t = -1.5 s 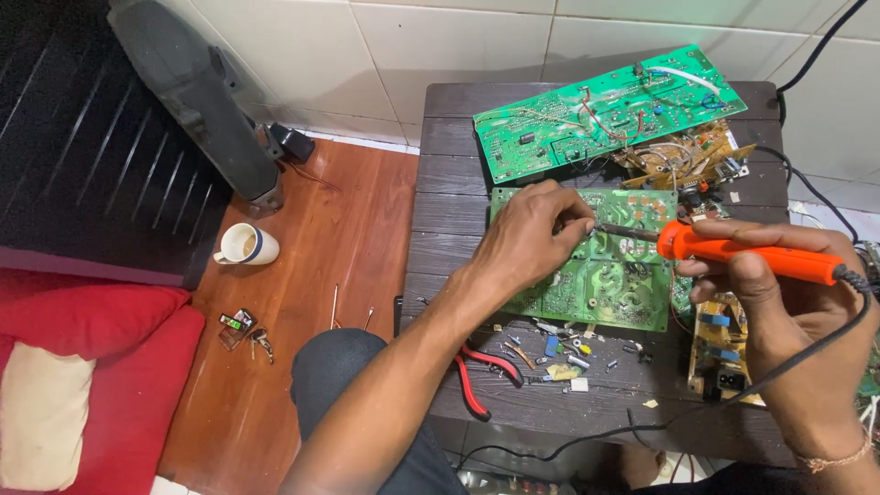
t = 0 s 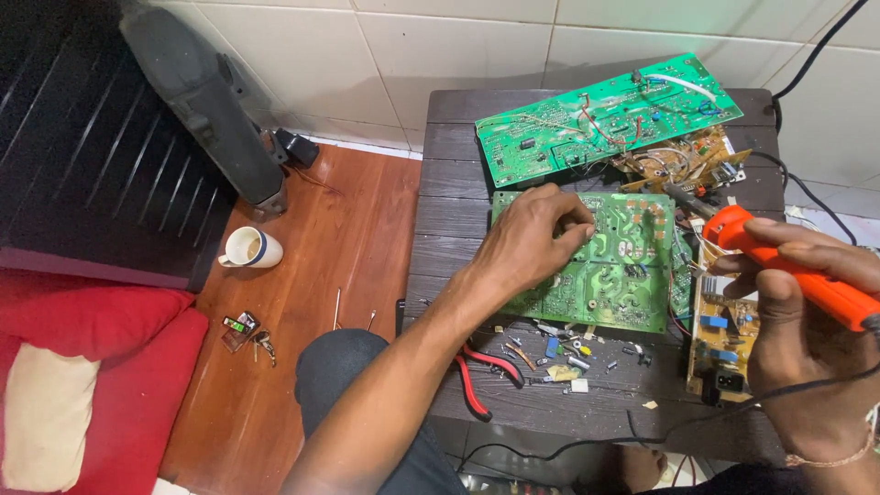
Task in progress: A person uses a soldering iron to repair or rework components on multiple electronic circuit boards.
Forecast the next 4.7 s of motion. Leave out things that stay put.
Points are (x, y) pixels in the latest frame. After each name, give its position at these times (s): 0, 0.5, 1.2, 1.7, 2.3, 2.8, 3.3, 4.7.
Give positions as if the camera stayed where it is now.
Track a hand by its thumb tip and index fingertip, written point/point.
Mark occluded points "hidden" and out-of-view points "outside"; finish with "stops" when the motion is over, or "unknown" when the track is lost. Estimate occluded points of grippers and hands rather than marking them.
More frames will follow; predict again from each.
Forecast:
left hand: (583, 230)/(581, 229) (556, 193)/(567, 188) (529, 175)/(518, 140) (564, 199)/(564, 207) (569, 395)/(561, 373) (527, 362)/(520, 352) (514, 340)/(511, 338) (558, 368)/(547, 370)
right hand: (765, 274)/(802, 249) (813, 259)/(828, 235) (821, 276)/(857, 255) (856, 299)/outside (876, 310)/outside (872, 337)/(875, 299) (863, 347)/(869, 321) (834, 344)/outside

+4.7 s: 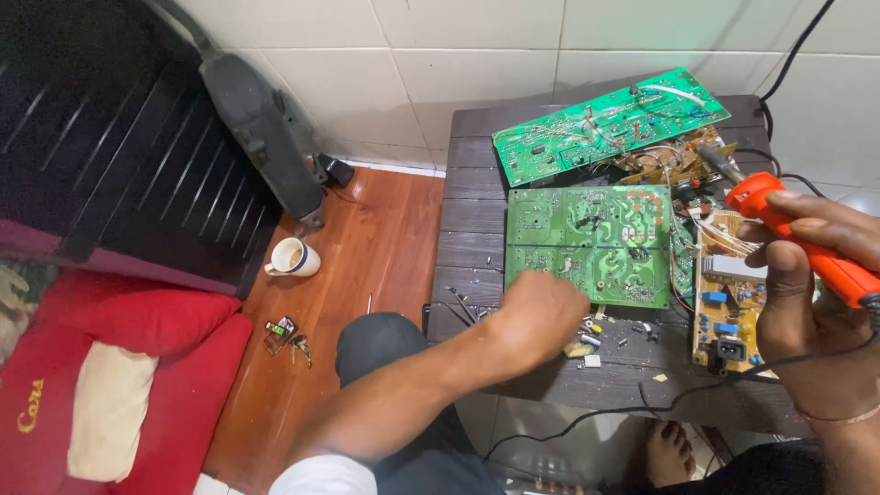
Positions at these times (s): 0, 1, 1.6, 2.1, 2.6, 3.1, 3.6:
left hand: (559, 314)/(550, 317) (551, 213)/(558, 203) (556, 212)/(562, 203) (564, 182)/(570, 174) (560, 179)/(566, 173) (546, 169)/(551, 161) (548, 172)/(551, 166)
right hand: (773, 239)/(814, 221) (731, 213)/(727, 196) (721, 215)/(731, 194) (714, 208)/(730, 189) (706, 214)/(730, 192) (711, 218)/(733, 194) (717, 211)/(740, 189)

